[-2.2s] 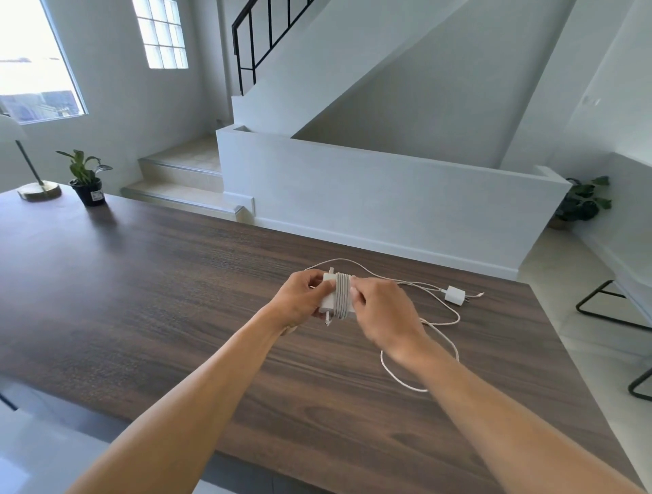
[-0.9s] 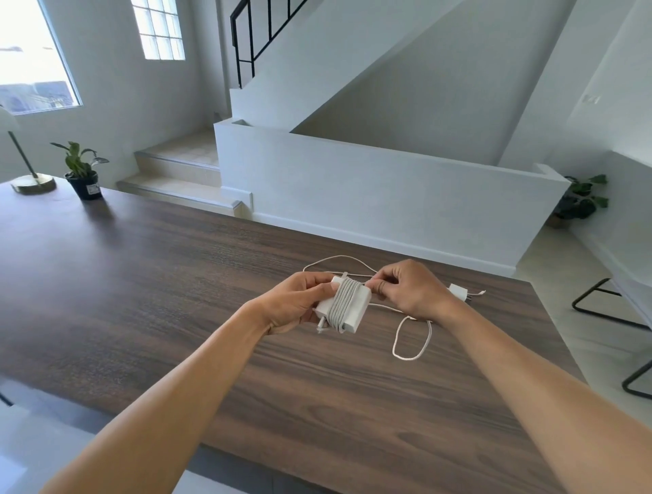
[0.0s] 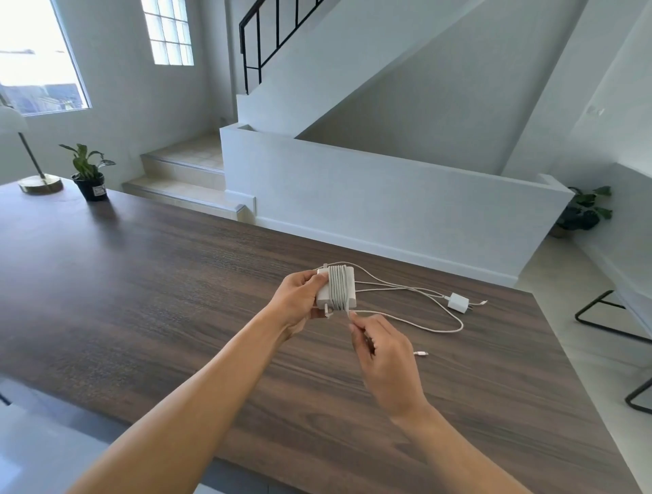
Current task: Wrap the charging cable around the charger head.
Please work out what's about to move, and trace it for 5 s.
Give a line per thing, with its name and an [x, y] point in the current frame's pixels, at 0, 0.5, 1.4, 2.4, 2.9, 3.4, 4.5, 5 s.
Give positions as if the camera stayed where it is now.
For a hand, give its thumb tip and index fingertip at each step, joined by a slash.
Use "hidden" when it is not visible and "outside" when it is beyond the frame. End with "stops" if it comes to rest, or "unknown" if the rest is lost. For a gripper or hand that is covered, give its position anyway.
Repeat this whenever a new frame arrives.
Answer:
large white charger with cable: [337, 288] [355, 310] [360, 345] [345, 343] [345, 321] [346, 310] [351, 340] [367, 335]
left hand: [329, 273]/[340, 280] [351, 289]/[365, 294] [366, 326]/[372, 324] [342, 322]/[343, 321] [338, 304]/[338, 310] [337, 292]/[342, 297] [354, 322]/[359, 308] [362, 320]/[360, 300]
right hand: [353, 326]/[348, 316] [374, 310]/[367, 319] [374, 313]/[378, 328] [368, 306]/[374, 325] [358, 317]/[364, 343] [350, 356]/[346, 370] [371, 329]/[364, 331] [384, 319]/[380, 320]

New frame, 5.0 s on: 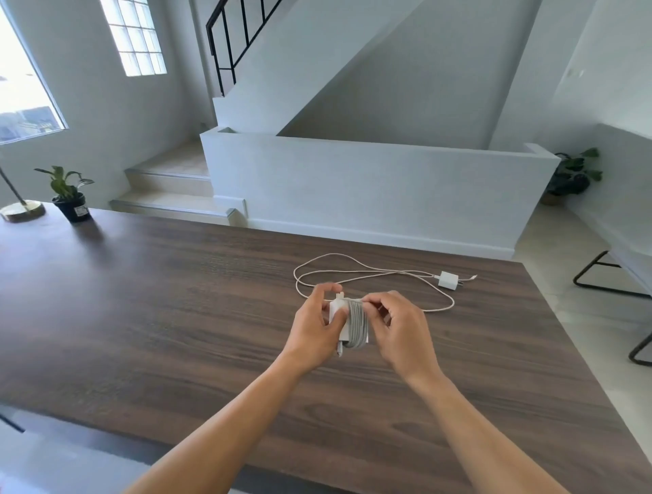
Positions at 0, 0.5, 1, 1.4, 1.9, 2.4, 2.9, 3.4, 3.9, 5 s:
large white charger with cable: [350, 322] [349, 341] [331, 328] [340, 324] [343, 328] [333, 336] [328, 339] [336, 331] [345, 335] [357, 352]
left hand: [345, 307]/[341, 289] [345, 325]/[341, 311] [325, 313]/[331, 305] [330, 308]/[333, 303] [335, 315]/[334, 311] [325, 324]/[322, 318] [323, 328]/[317, 320] [328, 325]/[322, 317] [337, 328]/[331, 322] [355, 373]/[356, 326]
right hand: [365, 304]/[361, 305] [358, 277]/[355, 288] [336, 297]/[335, 304] [355, 308]/[352, 309] [362, 313]/[357, 316] [349, 327]/[345, 325] [345, 330]/[342, 331] [330, 344]/[347, 322] [341, 333]/[356, 328] [351, 373]/[358, 340]

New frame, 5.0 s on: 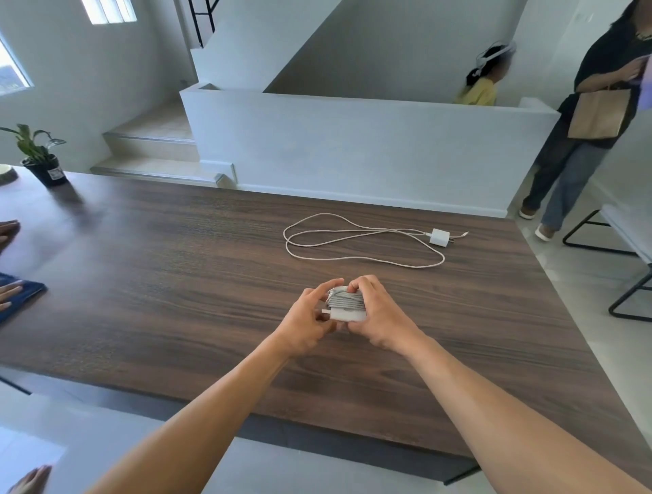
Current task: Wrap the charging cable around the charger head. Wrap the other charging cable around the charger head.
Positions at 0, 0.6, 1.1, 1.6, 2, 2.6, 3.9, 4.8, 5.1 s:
large white charger with cable: [345, 305] [340, 310] [334, 317] [280, 327] [275, 330] [283, 331] stops
small white charger with cable: [439, 237] [439, 237] [439, 237] [439, 237] [439, 237] [439, 237] [449, 225] [410, 214] [377, 251]
left hand: [344, 325]/[344, 280] [336, 331]/[337, 291] [328, 338]/[331, 298] [275, 348]/[271, 309] [273, 352]/[270, 311] [358, 264]/[360, 267] [455, 233]/[440, 223] [406, 211]/[409, 212] [374, 248]/[380, 246]
right hand: [340, 325]/[347, 294] [339, 329]/[334, 295] [330, 340]/[334, 299] [276, 347]/[282, 296] [289, 359]/[288, 304] [387, 266]/[403, 282] [471, 252]/[464, 251] [407, 260]/[399, 269] [407, 226]/[407, 241]

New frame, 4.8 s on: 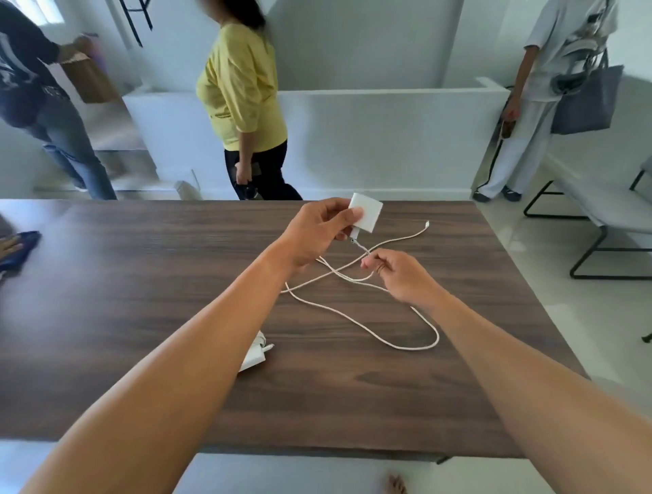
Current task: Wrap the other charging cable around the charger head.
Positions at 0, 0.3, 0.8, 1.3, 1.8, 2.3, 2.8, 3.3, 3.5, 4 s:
small white charger with cable: [365, 213] [335, 256] [319, 233] [350, 231] [337, 266] [317, 234] [324, 225] [331, 256] [329, 268] [319, 255]
left hand: [358, 212]/[363, 212] [330, 254]/[338, 250] [318, 231]/[317, 236] [341, 228]/[351, 233] [334, 263]/[337, 264] [316, 233]/[317, 241] [318, 219]/[326, 232] [326, 252]/[332, 252] [328, 265]/[328, 262] [322, 250]/[313, 260]
right hand: [369, 260]/[362, 270] [364, 226]/[365, 242] [338, 224]/[331, 236] [351, 255]/[341, 266] [349, 227]/[352, 241] [328, 242]/[325, 253] [328, 274]/[322, 279] [354, 250]/[348, 261] [348, 237]/[349, 249] [331, 242]/[329, 249]

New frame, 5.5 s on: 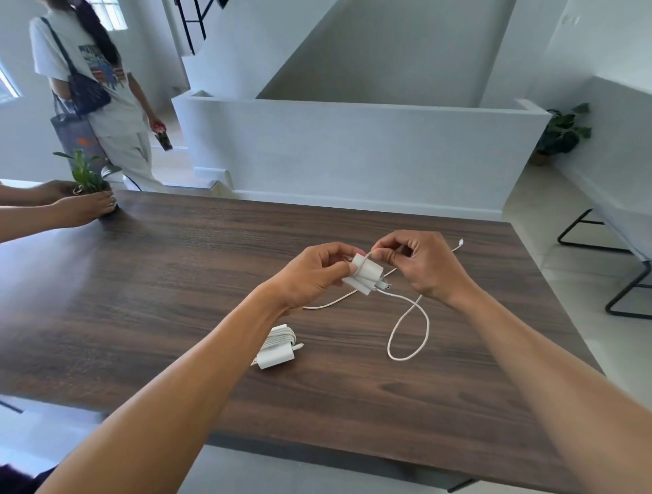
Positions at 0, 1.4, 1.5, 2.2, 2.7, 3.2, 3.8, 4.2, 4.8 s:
small white charger with cable: [365, 274] [355, 276] [358, 277] [345, 257] [338, 242] [292, 201] [367, 216] [360, 250] [375, 262]
left hand: [353, 267]/[364, 261] [341, 276]/[346, 262] [343, 274]/[349, 262] [333, 255]/[338, 253] [331, 237]/[328, 230] [288, 198]/[280, 190] [357, 213]/[360, 212] [353, 247]/[351, 240] [359, 256]/[371, 259]
right hand: [372, 253]/[370, 257] [357, 241]/[356, 246] [357, 245]/[354, 249] [344, 286]/[349, 297] [356, 246]/[356, 250] [440, 231]/[438, 241] [368, 253]/[361, 265] [369, 226]/[374, 233] [392, 258]/[375, 260]

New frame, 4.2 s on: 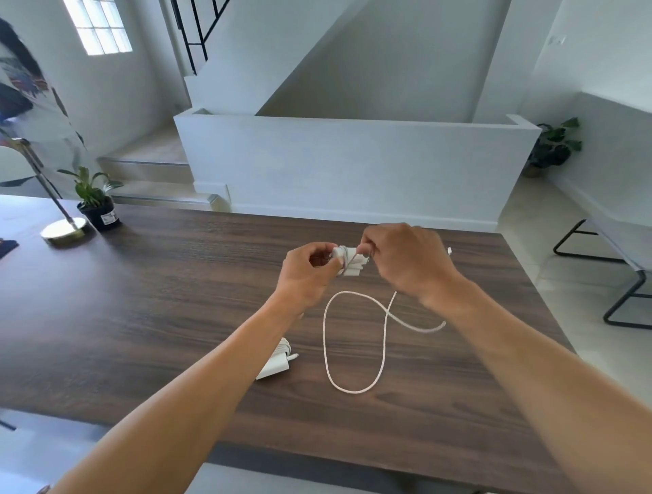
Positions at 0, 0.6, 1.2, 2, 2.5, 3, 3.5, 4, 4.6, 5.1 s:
small white charger with cable: [350, 261] [365, 273] [345, 259] [357, 229] [343, 219] [316, 242] [333, 266] [323, 241] [325, 276] [323, 261]
left hand: [344, 258]/[343, 252] [349, 267]/[361, 269] [333, 254]/[339, 255] [345, 222]/[348, 222] [327, 213]/[335, 217] [308, 236]/[316, 239] [320, 259]/[326, 260] [305, 237]/[317, 240] [318, 268]/[320, 267] [307, 255]/[319, 260]
right hand: [358, 238]/[363, 244] [382, 268]/[365, 271] [345, 287]/[349, 296] [370, 174]/[373, 175] [340, 245]/[346, 260] [315, 255]/[321, 258] [330, 238]/[332, 244] [325, 273]/[320, 289] [319, 249]/[325, 257] [324, 286]/[320, 297]

